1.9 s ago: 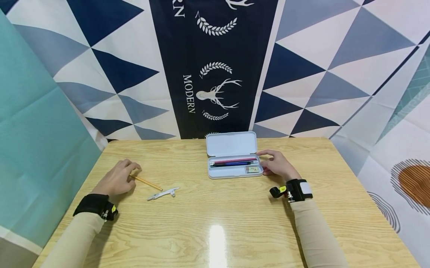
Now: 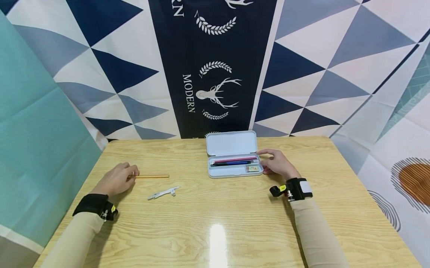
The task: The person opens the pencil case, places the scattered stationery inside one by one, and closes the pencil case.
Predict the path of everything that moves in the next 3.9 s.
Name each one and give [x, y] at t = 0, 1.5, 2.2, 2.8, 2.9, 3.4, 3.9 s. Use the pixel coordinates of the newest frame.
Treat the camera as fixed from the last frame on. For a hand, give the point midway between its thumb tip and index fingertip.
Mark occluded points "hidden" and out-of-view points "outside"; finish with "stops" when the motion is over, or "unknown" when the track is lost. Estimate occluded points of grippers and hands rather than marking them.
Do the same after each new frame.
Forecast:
orange pencil: [150, 176] [151, 165] [161, 162] [171, 160] [173, 160] [179, 160] [189, 158]
left hand: [142, 178] [142, 167] [154, 164] [164, 162] [166, 162] [173, 162] [182, 160]

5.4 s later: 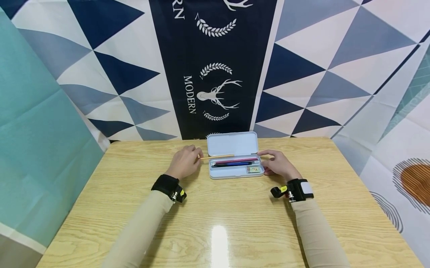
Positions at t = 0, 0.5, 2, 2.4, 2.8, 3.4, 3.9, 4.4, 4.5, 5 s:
orange pencil: [214, 157] [222, 156] [237, 157] [236, 160] stops
left hand: [207, 159] [215, 158] [230, 158] [231, 159] [230, 160] [230, 160] [230, 160] [228, 157] [227, 158] [222, 159]

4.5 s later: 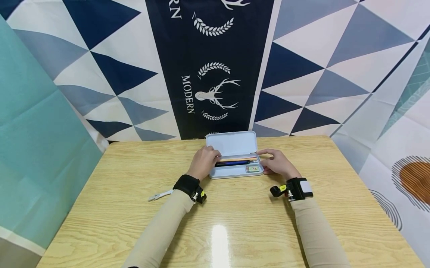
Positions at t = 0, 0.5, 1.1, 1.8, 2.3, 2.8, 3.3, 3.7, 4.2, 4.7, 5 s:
left hand: [226, 158] [220, 159] [215, 161] [210, 162] [210, 168] [206, 173] [197, 177] [187, 181] [183, 183] [176, 191] [176, 193]

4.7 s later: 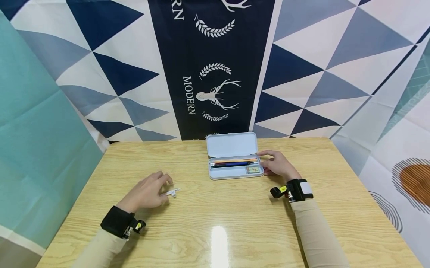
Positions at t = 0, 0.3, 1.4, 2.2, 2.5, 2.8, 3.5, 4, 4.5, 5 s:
silver drawing compass: [167, 194] [165, 194] [166, 194] [168, 187] [168, 185] [169, 183] [174, 180] [183, 177] [190, 177] [198, 175]
left hand: [176, 191] [176, 193] [177, 195] [177, 188] [177, 186] [178, 183] [183, 181] [192, 177] [199, 177] [207, 175]

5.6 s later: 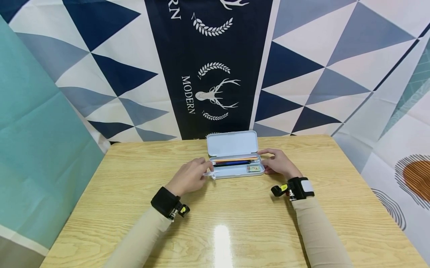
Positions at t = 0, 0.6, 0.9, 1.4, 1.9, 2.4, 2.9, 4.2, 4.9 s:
silver drawing compass: [206, 174] [212, 173] [214, 169] [221, 164] [223, 163] [225, 166] [227, 171] stops
left hand: [215, 174] [220, 173] [222, 168] [229, 161] [231, 162] [234, 166] stops

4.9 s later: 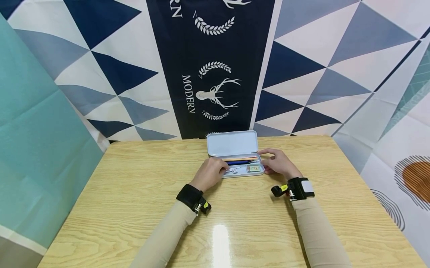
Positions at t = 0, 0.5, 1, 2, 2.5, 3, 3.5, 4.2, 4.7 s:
left hand: [234, 169] [234, 165] [219, 167] stops
right hand: [266, 157] [266, 157] [267, 157] [267, 157] [266, 157] [266, 157] [266, 157] [267, 138] [253, 137]

